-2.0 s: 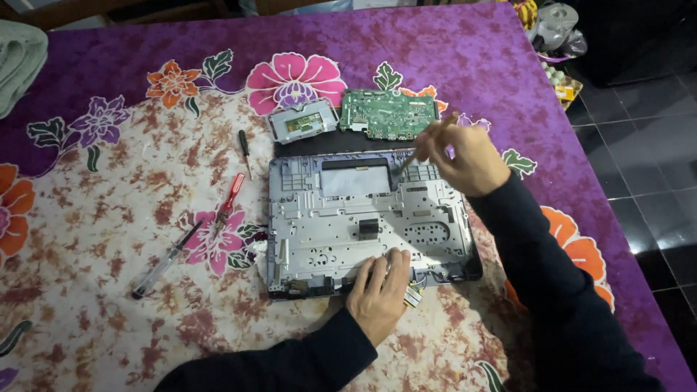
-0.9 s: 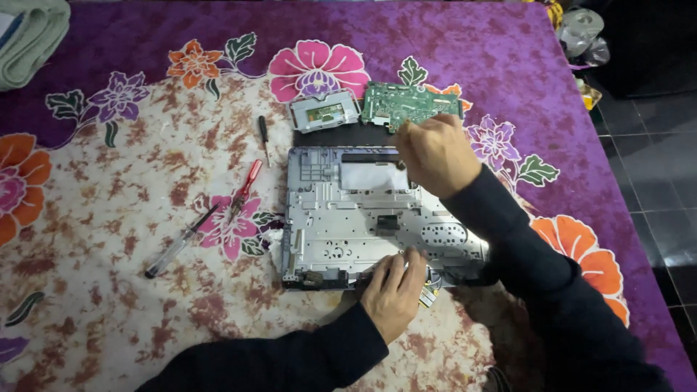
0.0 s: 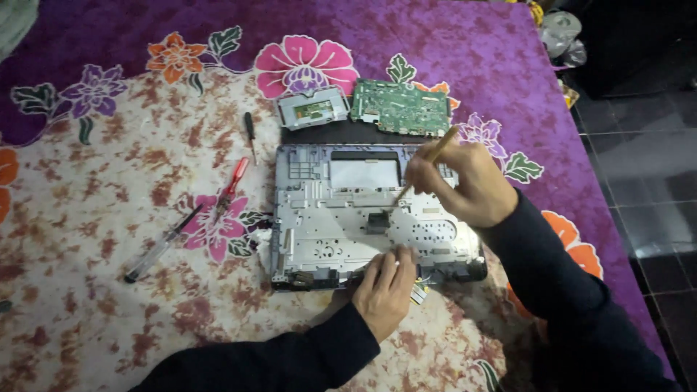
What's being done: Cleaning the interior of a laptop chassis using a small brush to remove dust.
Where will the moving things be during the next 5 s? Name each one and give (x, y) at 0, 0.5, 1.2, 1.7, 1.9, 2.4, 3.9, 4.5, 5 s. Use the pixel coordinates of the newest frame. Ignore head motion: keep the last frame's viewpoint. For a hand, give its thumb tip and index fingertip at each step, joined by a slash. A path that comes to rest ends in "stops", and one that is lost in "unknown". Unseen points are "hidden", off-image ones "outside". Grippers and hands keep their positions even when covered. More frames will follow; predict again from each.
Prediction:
small wooden-handled brush: (425, 168) (476, 158) (475, 158) (470, 160) (462, 147) (384, 157) (230, 259) stops
red-handled screwdriver: (231, 188) (231, 188) (231, 188) (231, 188) (231, 188) (231, 188) (275, 180) (290, 155) (349, 161)
clear-handled tester screwdriver: (161, 245) (161, 245) (161, 245) (161, 245) (161, 245) (161, 245) (161, 245) (238, 197) (222, 165)
left hand: (407, 277)/(409, 247) (407, 272)/(413, 247) (440, 262)/(418, 218) (443, 259)/(419, 220) (442, 258)/(419, 222) (443, 262)/(420, 216) (447, 267)/(415, 250) (226, 199)/(235, 201) (225, 190)/(213, 159)
right hand: (416, 162)/(409, 180) (475, 150)/(462, 168) (468, 158)/(471, 170) (461, 154)/(457, 168) (451, 143)/(466, 162) (389, 155)/(383, 161) (282, 169)/(281, 169) (296, 156)/(302, 150) (365, 175)/(356, 174)

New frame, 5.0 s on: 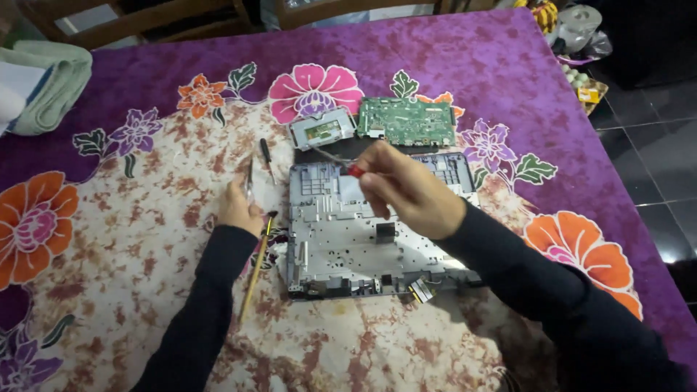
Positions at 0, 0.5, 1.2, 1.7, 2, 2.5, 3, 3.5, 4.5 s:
red-handled screwdriver: (354, 169) (390, 219) (392, 218) (393, 241) (393, 247) (394, 250) (395, 250) (398, 242) (394, 260)
left hand: (252, 206)/(240, 178) (312, 195)/(332, 190) (370, 220)/(376, 208) (374, 242)/(376, 237) (379, 245)/(379, 243) (381, 247)/(383, 243) (383, 253)/(385, 240) (384, 261)/(367, 231) (379, 262)/(372, 262)
right hand: (366, 180)/(359, 180) (399, 224)/(398, 217) (399, 225)/(399, 215) (397, 246)/(398, 236) (400, 252)/(401, 244) (402, 253)/(402, 246) (404, 253)/(402, 248) (409, 248)/(407, 240) (407, 260)/(400, 256)

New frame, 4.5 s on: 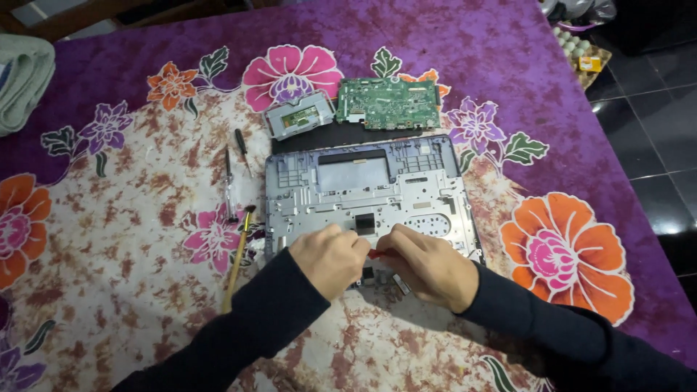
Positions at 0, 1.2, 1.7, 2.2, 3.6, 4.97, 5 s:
red-handled screwdriver: (374, 254) (376, 264) (394, 228) (395, 207) (397, 207) (514, 131) (511, 132)
left hand: (357, 256)/(351, 256) (347, 231)/(347, 231) (350, 228)/(346, 221) (346, 225)/(341, 214) (354, 222)/(351, 216) (444, 221)/(452, 187) (442, 222)/(456, 187)
right hand: (382, 256)/(375, 252) (383, 267)/(379, 261) (403, 231)/(397, 223) (394, 212)/(392, 205) (405, 206)/(404, 203) (519, 139)/(522, 125) (518, 144)/(522, 126)

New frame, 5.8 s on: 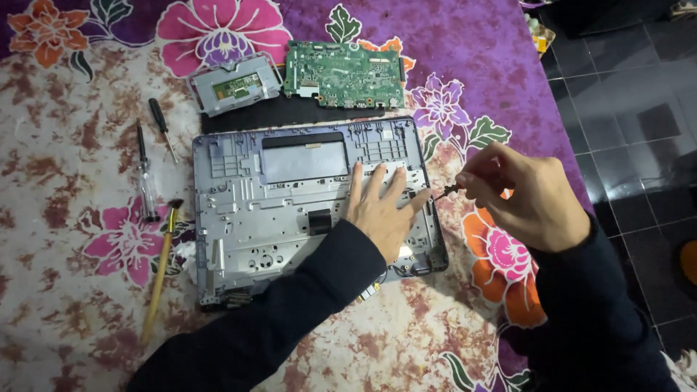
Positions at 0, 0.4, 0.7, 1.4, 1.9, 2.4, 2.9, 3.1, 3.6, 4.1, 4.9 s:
red-handled screwdriver: (464, 183) (457, 185) (454, 187) (451, 190) (458, 187) (459, 183) (461, 175) (456, 175) (462, 174) stops
left hand: (409, 223)/(416, 207) (413, 220)/(430, 188) (413, 219)/(429, 189) (411, 212)/(432, 185) (431, 201)/(423, 201) (423, 210)/(417, 198) (453, 201)/(446, 176) (446, 201)/(445, 188) (446, 188)/(441, 184) (450, 198)/(449, 188) (469, 192)/(469, 179)
right hand: (463, 182)/(471, 179) (458, 182)/(466, 181) (456, 185)/(463, 182) (448, 191)/(462, 190) (449, 176)/(484, 189) (453, 165)/(467, 180) (450, 169)/(464, 171) (440, 173)/(455, 172) (444, 179)/(457, 153) (460, 183)/(458, 170) (459, 180)/(489, 180)

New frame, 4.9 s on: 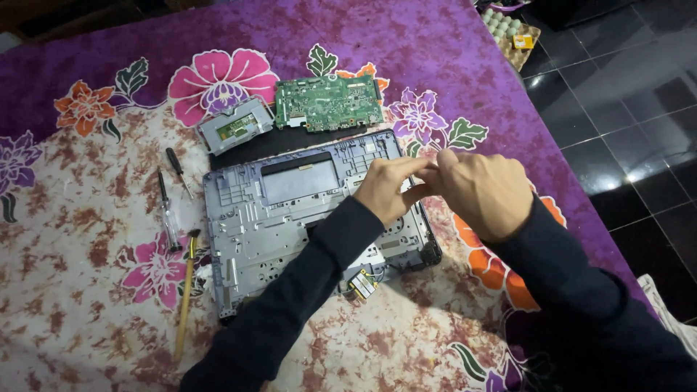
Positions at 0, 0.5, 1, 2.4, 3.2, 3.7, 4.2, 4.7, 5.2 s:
red-handled screwdriver: (431, 174) (435, 180) (434, 181) (429, 189) (424, 186) (424, 186) (439, 179) (446, 185) (410, 137)
left hand: (439, 187)/(437, 175) (440, 192)/(440, 178) (440, 186)/(436, 174) (410, 174)/(432, 153) (415, 185)/(406, 176) (412, 186)/(403, 178) (266, 159)/(248, 143) (235, 191)/(205, 178) (224, 203)/(196, 181)
right hand: (431, 178)/(457, 174) (440, 187)/(443, 178) (440, 182)/(456, 179) (439, 188)/(451, 178) (432, 180)/(436, 169) (428, 183)/(435, 165) (438, 183)/(458, 181) (446, 191)/(453, 200) (414, 145)/(410, 165)

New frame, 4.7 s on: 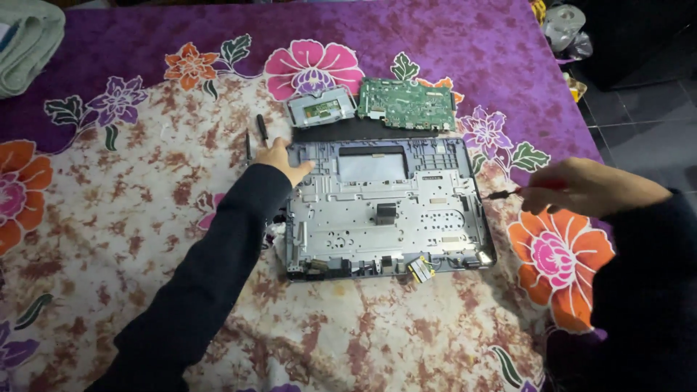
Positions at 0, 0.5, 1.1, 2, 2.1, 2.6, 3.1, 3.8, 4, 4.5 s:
red-handled screwdriver: (523, 189) (492, 142) (453, 149) (477, 181) (475, 182) (475, 184) (476, 185) hidden hidden hidden
open grey laptop chassis: (384, 207) (381, 201) (365, 208) stops
left hand: (313, 162)/(285, 147) (302, 170)/(277, 147) (282, 177)/(262, 165) (438, 201)/(455, 194) (442, 202)/(454, 194) (440, 203)/(453, 194) (437, 201)/(459, 193) (479, 189)/(462, 153) (477, 184)/(464, 147) (480, 187)/(470, 128)
right hand: (524, 193)/(525, 205) (494, 149)/(485, 168) (451, 154)/(448, 160) (480, 173)/(493, 170) (480, 172)/(491, 174) (480, 180)/(487, 179) (484, 185)/(486, 181) (468, 180)/(473, 169) (464, 177)/(471, 162) (474, 183)/(475, 178)

